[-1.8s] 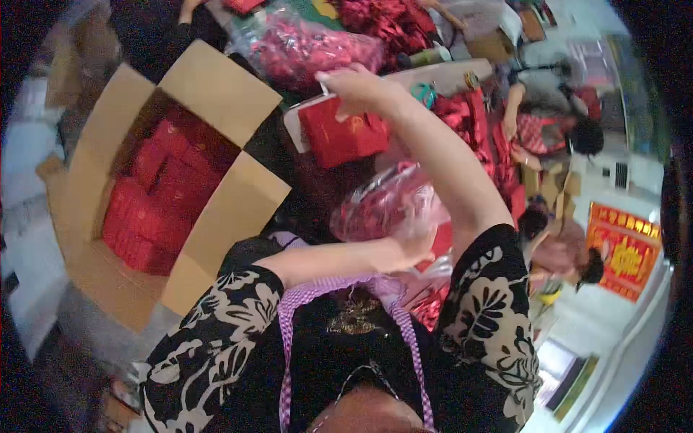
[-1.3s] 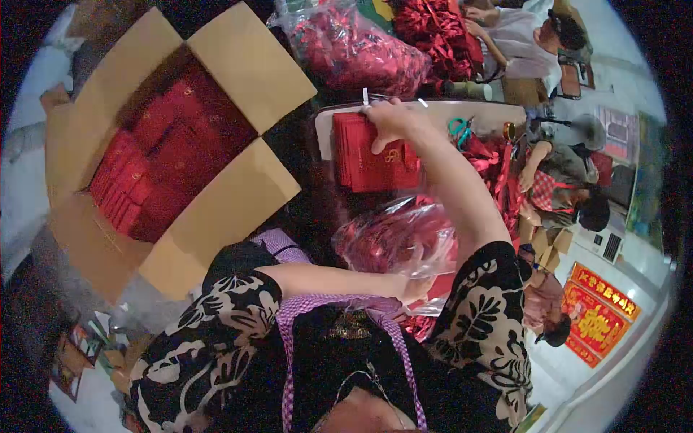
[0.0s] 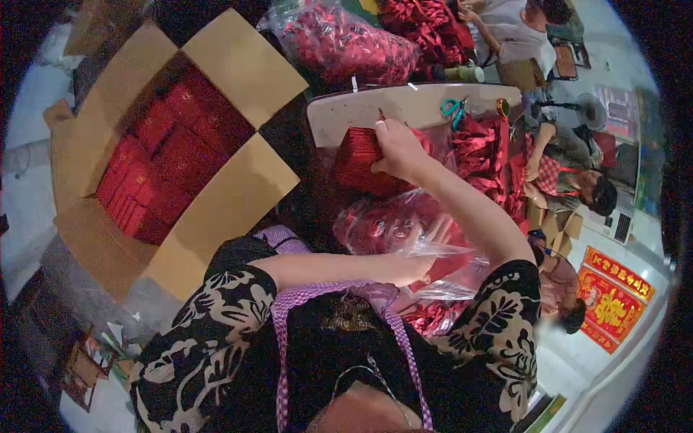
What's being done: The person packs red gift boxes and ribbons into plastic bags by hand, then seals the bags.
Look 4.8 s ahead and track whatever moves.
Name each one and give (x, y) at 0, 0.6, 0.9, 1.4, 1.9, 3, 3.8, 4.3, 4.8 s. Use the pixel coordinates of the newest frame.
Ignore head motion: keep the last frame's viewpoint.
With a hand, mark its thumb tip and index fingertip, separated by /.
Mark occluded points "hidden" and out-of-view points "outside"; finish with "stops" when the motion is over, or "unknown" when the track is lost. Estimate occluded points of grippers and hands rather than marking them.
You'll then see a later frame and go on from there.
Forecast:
stack of red gift bags with ribbon handles: (376, 160) (504, 192) (495, 284) (432, 267) (436, 272) (440, 231) (435, 221) (430, 220) (434, 233)
clear plastic bag: (406, 236) (430, 234) (428, 234) (433, 228) (432, 228) (425, 230) stops
left hand: (427, 284)/(453, 242) (420, 258)/(435, 214) (406, 245)/(421, 206) (415, 239)/(429, 199) (416, 237)/(428, 196) (427, 226)/(435, 220) (411, 202)/(424, 186) (407, 196)/(418, 183) (443, 229)/(444, 211)
right hand: (377, 163)/(379, 130) (517, 194)/(544, 189) (498, 287)/(517, 296) (435, 262)/(451, 267) (439, 265)/(455, 268) (458, 233)/(453, 221) (461, 223)/(456, 214) (455, 221)/(451, 213) (449, 217)/(446, 211)

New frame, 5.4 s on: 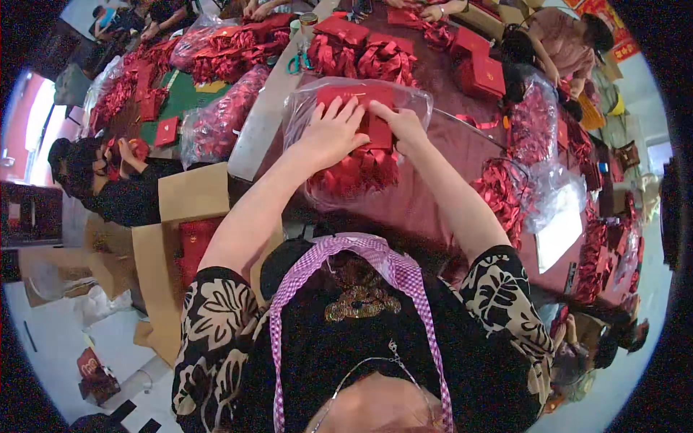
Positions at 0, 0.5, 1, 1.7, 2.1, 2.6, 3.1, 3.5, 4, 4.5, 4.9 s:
stack of red gift bags with ribbon handles: (357, 132) (359, 135) (351, 134) (341, 133) (335, 144) (337, 130) (337, 148) (338, 134) (330, 137) (324, 140) (340, 129)
clear plastic bag: (357, 139) (357, 139) (353, 145) (339, 143) (331, 151) (332, 139) (320, 117) (325, 123) (326, 126) (329, 128) (324, 136)
right hand: (373, 106)/(371, 110) (392, 113)/(390, 111) (391, 200)/(392, 191) (314, 230)/(311, 222) (327, 129)/(308, 118) (266, 103)/(262, 103) (330, 121)/(314, 104) (366, 181)/(358, 174) (340, 200)/(338, 193) (317, 222)/(311, 214) (386, 195)/(384, 189)

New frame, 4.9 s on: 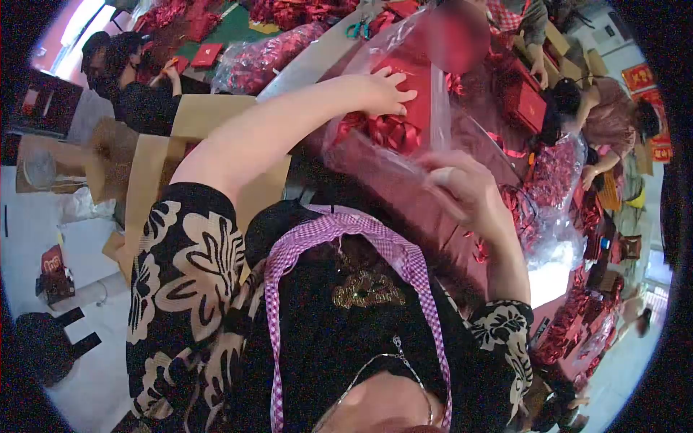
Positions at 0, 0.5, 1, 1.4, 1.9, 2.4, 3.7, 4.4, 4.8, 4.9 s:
stack of red gift bags with ribbon handles: (392, 106) (382, 98) (400, 99) (397, 105) (384, 108) (388, 120) (379, 159) (366, 162) stops
clear plastic bag: (392, 106) (392, 100) (408, 107) (404, 107) (389, 109) (402, 125) (383, 146) (369, 160) (363, 157) (358, 158)
left hand: (379, 114)/(410, 107) (391, 115)/(412, 107) (395, 118)/(414, 101) (393, 116)/(410, 106) (388, 125)/(401, 111) (388, 131)/(403, 108) (387, 162)/(401, 138) (301, 165)/(302, 146) (314, 160)/(310, 161) (301, 158)/(303, 164)
right hand: (432, 188)/(433, 181) (361, 192)/(359, 147) (452, 177)/(445, 168) (490, 157)/(509, 112) (412, 132)/(432, 79) (467, 104)/(465, 97) (448, 111)/(439, 112) (431, 114)/(421, 120) (393, 125)/(407, 124) (391, 125)/(405, 122)

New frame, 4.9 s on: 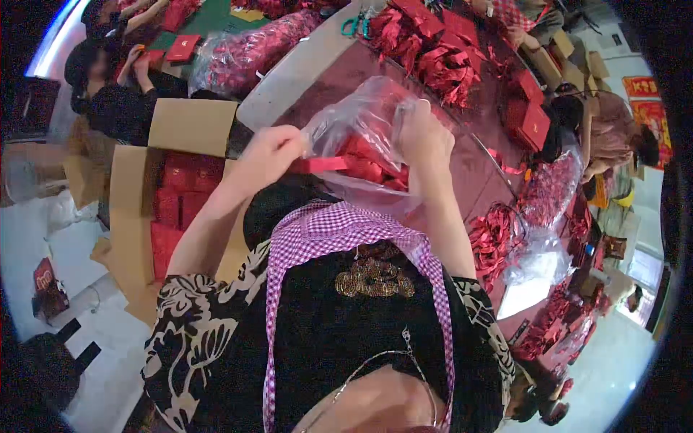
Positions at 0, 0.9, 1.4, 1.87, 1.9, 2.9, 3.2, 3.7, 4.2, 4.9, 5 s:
stack of red gift bags with ribbon handles: (370, 152) (395, 124) (414, 137) (428, 126) (429, 124) (399, 128) (392, 124) (402, 114) (421, 134) (409, 131) (407, 128)
clear plastic bag: (366, 146) (396, 119) (429, 128) (444, 149) (442, 148) (406, 126) (401, 122) (421, 127) (432, 152) (420, 142) (421, 139)
left hand: (301, 140)/(301, 149) (375, 80)/(385, 81) (410, 87)/(416, 79) (426, 136)/(429, 123) (428, 143)/(430, 130) (409, 170)/(414, 154) (401, 164)/(409, 154) (421, 136)/(417, 128) (431, 142)/(429, 136) (416, 149)/(417, 144) (417, 154)/(417, 150)
right hand: (405, 114)/(418, 113) (433, 98)/(439, 109) (480, 101)/(466, 104) (490, 118)/(478, 112) (488, 121)/(476, 116) (447, 145)/(439, 142) (440, 138)/(435, 133) (463, 125)/(456, 122) (484, 141)/(475, 140) (462, 148)/(451, 149) (459, 150)/(448, 151)

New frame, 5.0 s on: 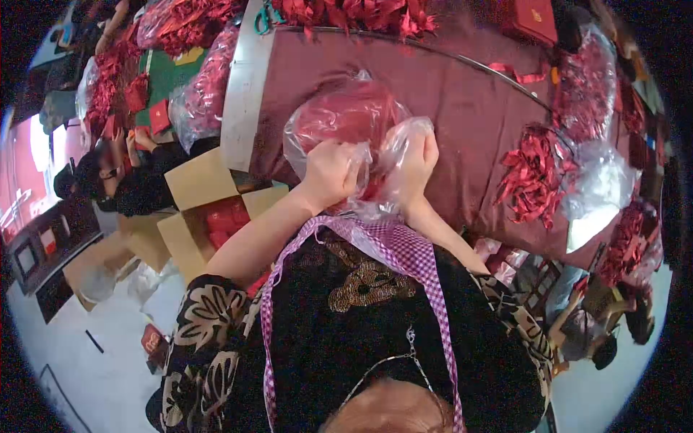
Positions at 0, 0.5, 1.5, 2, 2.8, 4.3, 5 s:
stack of red gift bags with ribbon handles: (346, 124) (343, 125) (340, 155) (329, 172) (337, 173) (330, 157) (330, 164)
clear plastic bag: (357, 141) (352, 140) (339, 192) (328, 183) (340, 173) (332, 165) (334, 166)
left hand: (359, 161)/(361, 152) (361, 164)/(361, 157) (291, 278)/(257, 168) (232, 153)/(246, 137) (314, 191)/(271, 124) (334, 149)/(328, 147) (330, 146)/(324, 142)
right hand: (414, 125)/(399, 135) (403, 132)/(388, 139) (439, 103)/(419, 114) (426, 100)/(412, 116) (414, 107)/(398, 122) (390, 207)/(377, 142) (359, 190)/(357, 139)

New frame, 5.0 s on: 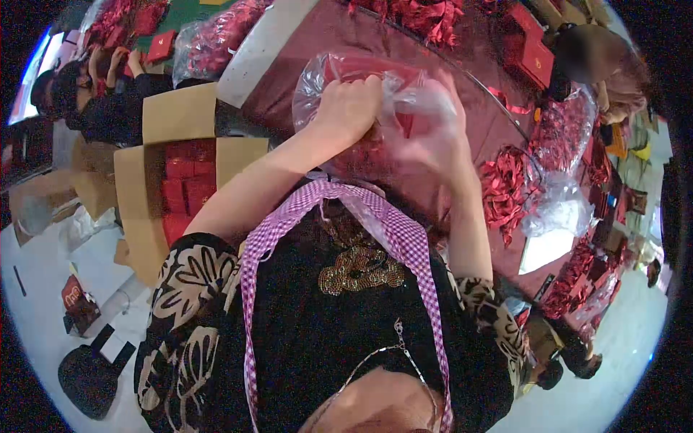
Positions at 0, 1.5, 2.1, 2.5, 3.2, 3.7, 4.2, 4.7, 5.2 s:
stack of red gift bags with ribbon handles: (374, 108) (335, 140) (347, 124) (351, 119) (384, 113) (380, 112) (382, 111) (388, 112) (387, 111)
clear plastic bag: (377, 111) (346, 127) (358, 106) (361, 105) (382, 104) (369, 105) (382, 101) (385, 102) (387, 107)
left hand: (370, 97)/(367, 92) (390, 102)/(401, 76) (325, 127)/(325, 94) (335, 134)/(307, 83) (339, 46)/(357, 46) (328, 46)/(344, 51) (345, 54)/(369, 49) (363, 54)/(384, 56) (371, 45)/(376, 56)
right hand: (404, 133)/(420, 89) (348, 99)/(357, 69) (369, 91)/(368, 93) (375, 95)/(368, 97) (419, 82)/(417, 80) (386, 102)/(398, 80) (419, 79)/(423, 79) (409, 81)/(411, 72) (426, 71)/(415, 77)

